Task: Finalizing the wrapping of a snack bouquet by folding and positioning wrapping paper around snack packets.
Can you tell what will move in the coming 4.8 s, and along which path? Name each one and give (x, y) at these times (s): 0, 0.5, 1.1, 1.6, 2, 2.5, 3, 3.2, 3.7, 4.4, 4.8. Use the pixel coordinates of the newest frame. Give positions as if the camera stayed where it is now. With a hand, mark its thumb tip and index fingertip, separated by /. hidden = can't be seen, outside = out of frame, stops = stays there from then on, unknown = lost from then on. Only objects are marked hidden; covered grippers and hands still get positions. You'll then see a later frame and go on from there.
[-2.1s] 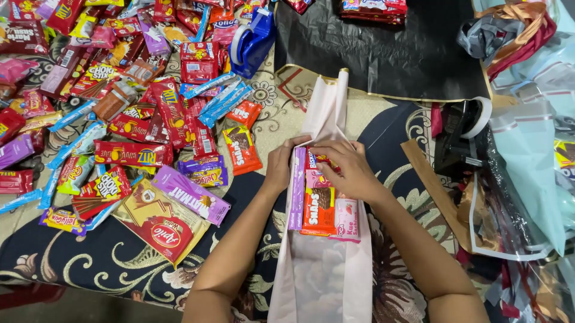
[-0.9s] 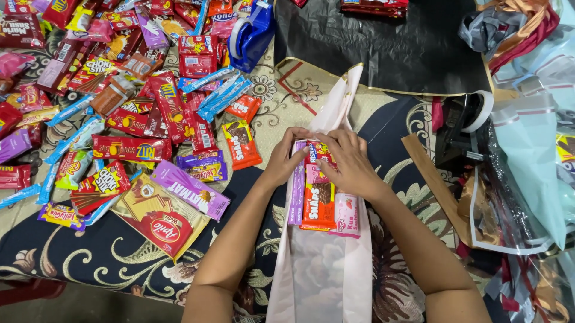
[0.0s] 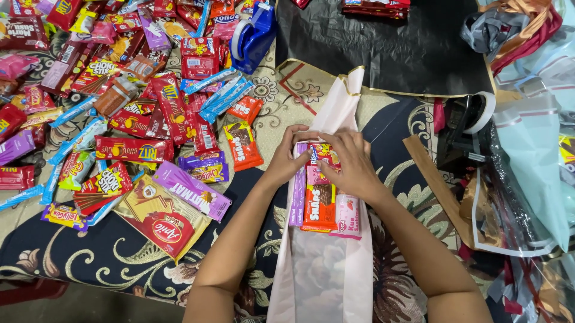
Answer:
piece of clear tape: hidden hidden hidden hidden hidden hidden hidden hidden (479, 161) (351, 153) (322, 144)
left hand: (310, 154)/(308, 129) (313, 152)/(310, 134) (315, 151)/(314, 138) (315, 152)/(317, 139) (313, 151)/(316, 140) (314, 152)/(318, 140) (313, 149)/(317, 140) (313, 149)/(316, 139) (313, 149)/(317, 140) (314, 156)/(313, 127) (314, 155)/(315, 122)
right hand: (320, 164)/(321, 137) (320, 165)/(322, 141) (320, 164)/(327, 133) (320, 165)/(326, 137) (321, 162)/(325, 136) (434, 131)/(432, 128) (483, 144)/(479, 164) (482, 138)/(475, 147) (480, 170)/(470, 173) (354, 155)/(364, 132) (326, 145)/(336, 137)

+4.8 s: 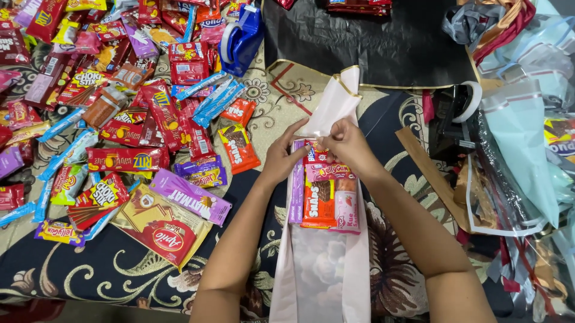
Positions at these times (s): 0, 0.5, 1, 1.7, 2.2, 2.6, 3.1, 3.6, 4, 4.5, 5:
left hand: (310, 152)/(309, 120) (310, 148)/(315, 139) (312, 148)/(314, 141) (313, 143)/(316, 124) (341, 155)/(347, 144) (337, 157)/(350, 150) (339, 158)/(343, 152) (340, 159)/(346, 142) (339, 157)/(351, 139) (334, 158)/(350, 154) (337, 160)/(349, 159)
right hand: (321, 142)/(330, 133) (319, 145)/(319, 138) (320, 143)/(315, 141) (363, 154)/(365, 144) (357, 160)/(354, 138) (360, 155)/(363, 144) (354, 159)/(357, 155) (354, 158)/(353, 160) (356, 155)/(354, 147) (369, 156)/(371, 150) (355, 163)/(359, 157)

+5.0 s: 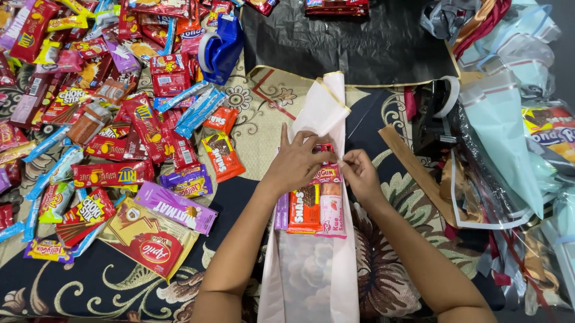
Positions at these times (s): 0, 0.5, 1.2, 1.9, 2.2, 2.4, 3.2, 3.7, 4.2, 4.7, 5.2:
left hand: (320, 164)/(333, 162) (336, 173)/(337, 161) (332, 174)/(336, 163) (334, 174)/(330, 140) (334, 173)/(329, 139) (335, 174)/(331, 136) (308, 140)/(319, 136) (310, 141)/(313, 135) (314, 141)/(311, 141) (307, 130)/(309, 124) (273, 129)/(298, 122)
right hand: (341, 164)/(344, 159) (343, 163)/(348, 159) (342, 162)/(346, 157) (337, 160)/(334, 141) (336, 159)/(332, 138) (335, 160)/(331, 138) (332, 160)/(322, 140) (330, 161)/(322, 141) (325, 154)/(319, 144) (317, 160)/(316, 134) (321, 161)/(318, 139)

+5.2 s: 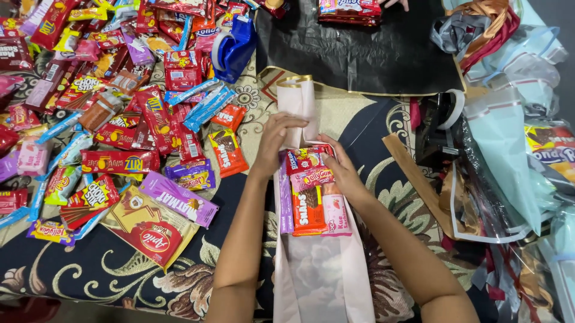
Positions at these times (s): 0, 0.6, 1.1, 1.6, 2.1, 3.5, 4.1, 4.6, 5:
left hand: (278, 128)/(304, 124) (314, 149)/(317, 140) (315, 154)/(318, 138) (315, 153)/(318, 139) (316, 153)/(319, 138) (317, 153)/(319, 140) (312, 152)/(317, 139) (311, 154)/(317, 139) (314, 149)/(317, 135)
right hand: (323, 163)/(322, 142) (344, 150)/(332, 134) (342, 166)/(344, 156) (338, 164)/(337, 161) (335, 153)/(336, 147) (323, 145)/(326, 144) (322, 149)/(325, 143) (371, 129)/(367, 131) (467, 135)/(462, 139)

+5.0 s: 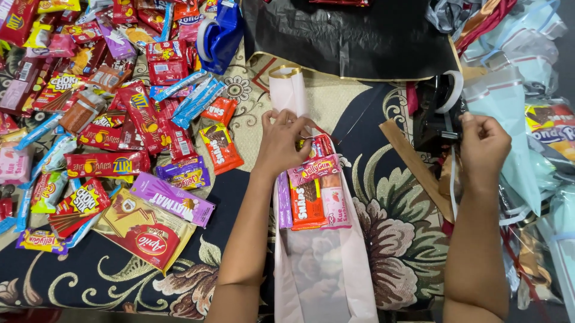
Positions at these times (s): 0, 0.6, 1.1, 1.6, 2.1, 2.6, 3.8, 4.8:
piece of clear tape: hidden hidden (458, 133) (451, 148) (371, 139) (325, 130) (314, 140) hidden
left hand: (311, 140)/(312, 125) (310, 140)/(310, 125) (311, 142)/(310, 126) (309, 140)/(310, 128) (307, 145)/(313, 129) (308, 145)/(314, 118) (308, 145)/(313, 139) (307, 138)/(316, 122)
right hand: (466, 118)/(461, 122) (451, 117)/(448, 128) (461, 140)/(454, 150) (442, 153)/(438, 160) (377, 149)/(369, 148) (328, 130)/(331, 119) (322, 147)/(319, 143) (333, 145)/(325, 146)

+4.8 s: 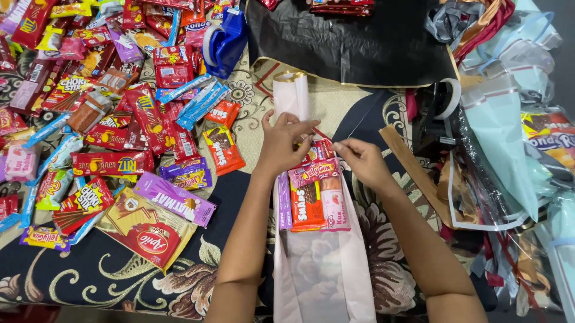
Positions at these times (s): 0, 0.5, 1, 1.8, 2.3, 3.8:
snack bouquet in pale pink wrapping paper: (313, 187) (311, 188) (317, 180) (329, 178) (330, 175) (331, 191)
left hand: (308, 141)/(317, 126) (264, 144)/(261, 130) (289, 142)/(285, 125) (351, 241)/(312, 173) (310, 217)/(333, 173) (266, 192)/(292, 172)
right hand: (334, 148)/(326, 149) (343, 144)/(332, 125) (344, 144)/(334, 128) (366, 139)/(351, 131) (370, 159)/(367, 149) (381, 254)/(378, 243)

